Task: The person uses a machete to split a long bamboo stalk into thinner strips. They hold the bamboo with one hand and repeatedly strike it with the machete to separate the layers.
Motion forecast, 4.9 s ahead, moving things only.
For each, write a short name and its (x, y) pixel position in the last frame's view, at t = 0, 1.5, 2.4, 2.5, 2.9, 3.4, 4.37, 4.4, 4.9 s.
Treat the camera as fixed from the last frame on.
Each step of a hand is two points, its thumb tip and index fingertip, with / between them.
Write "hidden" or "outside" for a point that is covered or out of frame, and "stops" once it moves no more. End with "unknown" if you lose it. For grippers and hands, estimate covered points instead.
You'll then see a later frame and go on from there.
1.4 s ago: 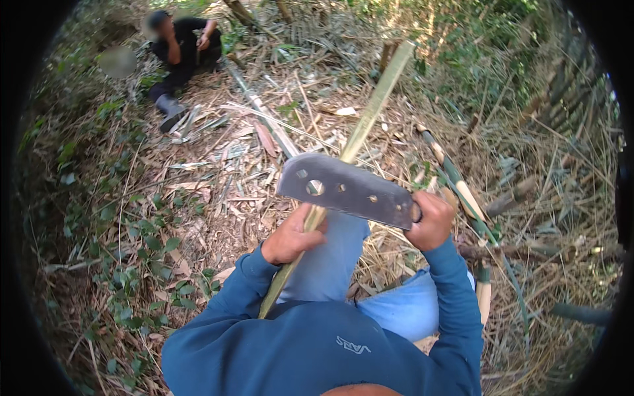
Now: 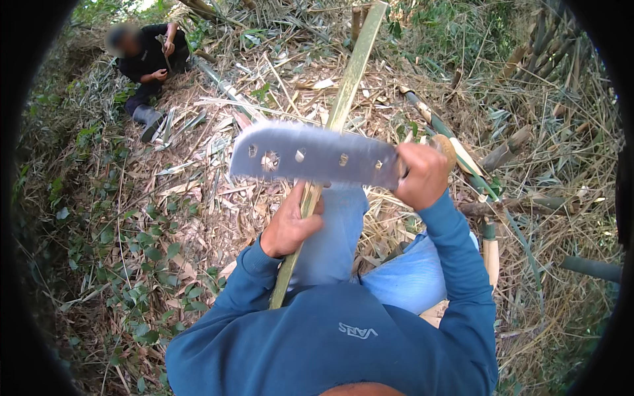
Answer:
machete with holes in the blade: (332, 158) (342, 108) (373, 28) (366, 33) (422, 16) (400, 78) (323, 163) (325, 161) (308, 181)
split bamboo strip: (325, 156) (322, 153) (316, 147) (317, 145) (304, 146) (291, 163) (311, 178) (311, 179) (308, 163)
left hand: (315, 223)/(322, 189) (308, 230)/(319, 190) (304, 230)/(316, 192) (304, 230)/(314, 193) (295, 222)/(313, 186) (277, 214)/(310, 179) (300, 190)/(316, 181) (302, 192)/(316, 180) (305, 194)/(312, 178)
right hand: (378, 166)/(401, 168) (389, 119)/(412, 116) (408, 63)/(422, 67) (405, 60)/(420, 66) (432, 67)/(437, 78) (414, 130)/(422, 139) (370, 173)/(393, 170) (370, 173)/(393, 170) (356, 181)/(381, 178)

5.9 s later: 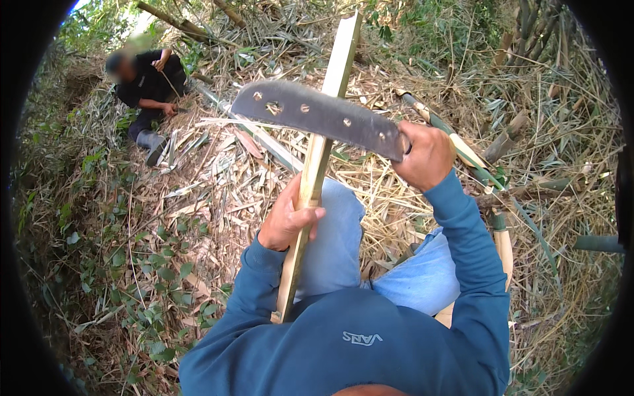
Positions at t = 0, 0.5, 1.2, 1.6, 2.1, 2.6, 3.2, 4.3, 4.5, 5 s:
machete with holes in the blade: (335, 119) (364, 101) (382, 102) (397, 68) (476, 85) (469, 90) (467, 93) (321, 189) (331, 153) (337, 153)
split bamboo strip: (316, 166) (327, 171) (331, 176) (323, 171) (327, 171) (322, 170) (319, 172) (315, 172) (314, 179) (313, 181)
left hand: (322, 212)/(319, 172) (333, 215)/(324, 166) (335, 222)/(329, 172) (327, 221)/(320, 169) (341, 205)/(333, 165) (340, 198)/(330, 165) (339, 197)/(327, 162) (326, 207)/(322, 188) (333, 198)/(325, 175) (336, 201)/(320, 169)
right hand: (379, 143)/(404, 146) (396, 132)/(414, 132) (424, 115)/(432, 114) (428, 105)/(436, 106) (461, 104)/(463, 117) (455, 106)/(458, 119) (454, 108)/(456, 121) (370, 179)/(392, 175) (377, 170)/(398, 168) (387, 155)/(404, 158)

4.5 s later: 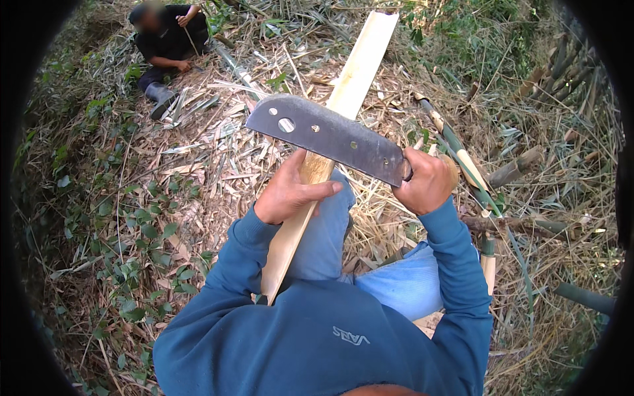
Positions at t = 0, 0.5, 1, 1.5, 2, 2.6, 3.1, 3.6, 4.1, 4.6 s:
machete with holes in the blade: (343, 141) (349, 142) (335, 168) (328, 188) (336, 164) (356, 135) (409, 93) (348, 157) (352, 147) (382, 104)
split bamboo strip: (319, 163) (318, 165) (324, 160) (328, 160) (327, 165) (326, 162) (331, 158) (330, 161) (327, 167) (332, 161)
left hand: (335, 187)/(331, 162) (338, 191)/(327, 154) (331, 197)/(326, 161) (329, 196)/(323, 158) (329, 197)/(323, 161) (327, 199)/(321, 159) (329, 200)/(327, 160) (330, 198)/(324, 164) (332, 200)/(323, 160) (330, 203)/(324, 161)
right hand: (386, 168)/(407, 171) (399, 156)/(415, 162) (379, 183)/(404, 185) (383, 183)/(403, 187) (387, 172)/(406, 178) (401, 155)/(418, 157) (425, 138)/(436, 145) (403, 173)/(414, 170) (402, 159)/(419, 160) (418, 135)/(433, 141)

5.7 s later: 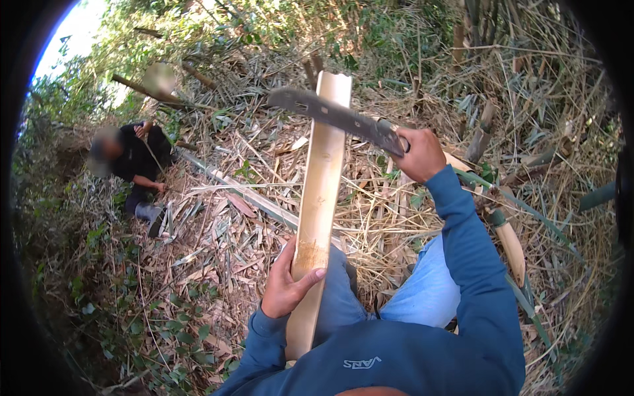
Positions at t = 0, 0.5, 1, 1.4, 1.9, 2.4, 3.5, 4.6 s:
machete with holes in the blade: (349, 120) (381, 96) (427, 85) (411, 95) (454, 93) (451, 114) (488, 119) (445, 113)
split bamboo strip: (316, 223) (331, 231) (314, 226) (309, 223) (349, 137) (381, 133) (353, 122) (333, 124)
left hand: (327, 271)/(310, 231) (338, 269)/(316, 226) (325, 269)/(306, 229) (322, 256)/(303, 217) (364, 154)/(356, 98) (371, 147)/(375, 117) (349, 129)/(347, 120) (334, 120)/(336, 116)
right hand: (392, 143)/(397, 138) (402, 134)/(410, 132) (423, 124)/(423, 134) (415, 135)/(416, 145) (454, 137)/(452, 145) (464, 153)/(473, 152) (468, 135)/(469, 147) (435, 145)/(437, 158)

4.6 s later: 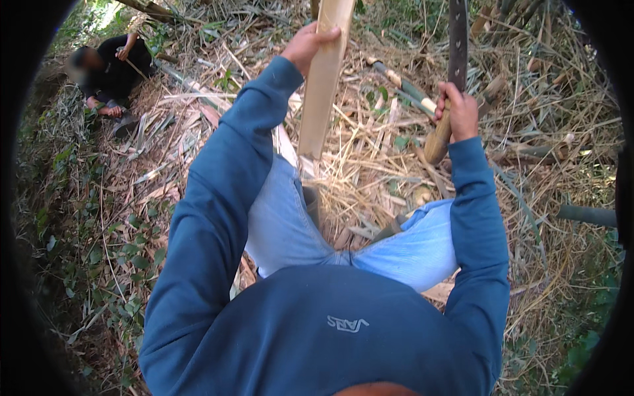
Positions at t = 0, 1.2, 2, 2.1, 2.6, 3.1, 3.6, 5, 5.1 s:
machete with holes in the blade: (459, 54) (457, 53) (346, 60) (341, 62) (348, 67) (450, 29) (444, 34) (413, 29) (410, 26)
split bamboo strip: (334, 35) (317, 44) (354, 62) (360, 62) (373, 74) (379, 74) (386, 62) (391, 61) (389, 58)
left hand: (337, 29)/(339, 28) (310, 8)/(331, 21) (338, 2)/(390, 30) (347, 6)/(399, 37) (366, 25)/(404, 51) (373, 27)/(413, 58) (373, 23)/(406, 50) (366, 16)/(401, 46) (367, 16)/(401, 48)
right hand: (440, 81)/(440, 95) (440, 79)/(440, 94) (393, 91)/(408, 90) (392, 91)/(407, 88) (403, 90)/(422, 92) (450, 71)/(458, 79) (422, 70)/(419, 75) (387, 64)/(388, 65) (387, 64)/(388, 64)

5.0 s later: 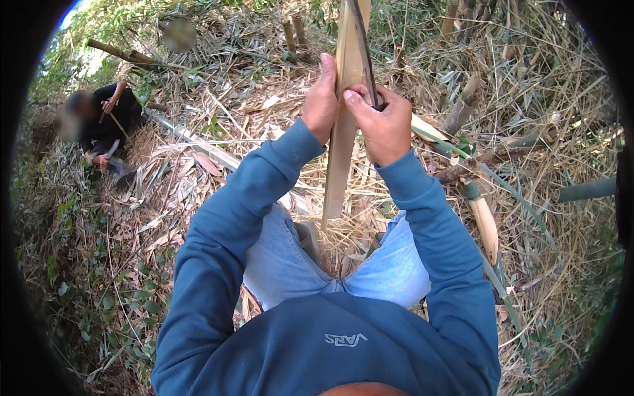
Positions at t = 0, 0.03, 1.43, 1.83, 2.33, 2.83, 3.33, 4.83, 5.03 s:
machete with holes in the blade: (365, 51) (361, 48) (388, 34) (364, 41) (371, 37) (391, 38) (342, 41) (379, 80) (385, 80)
split bamboo strip: (350, 89) (347, 86) (314, 82) (331, 89) (350, 91) (323, 92) (349, 91) (286, 92) (282, 76)
left hand: (316, 50)/(358, 71) (317, 50)/(359, 73) (275, 43)/(326, 50) (301, 46)/(342, 61) (331, 56)/(361, 74) (293, 47)/(331, 60) (329, 57)/(353, 66) (232, 36)/(270, 37) (245, 27)/(266, 30)
right hand: (345, 94)/(348, 93) (344, 93)/(348, 92) (361, 88)/(364, 95) (353, 89)/(360, 92) (366, 82)/(371, 87) (378, 80)/(382, 91) (352, 93)/(362, 88) (358, 95)/(362, 105) (362, 98)/(367, 102)

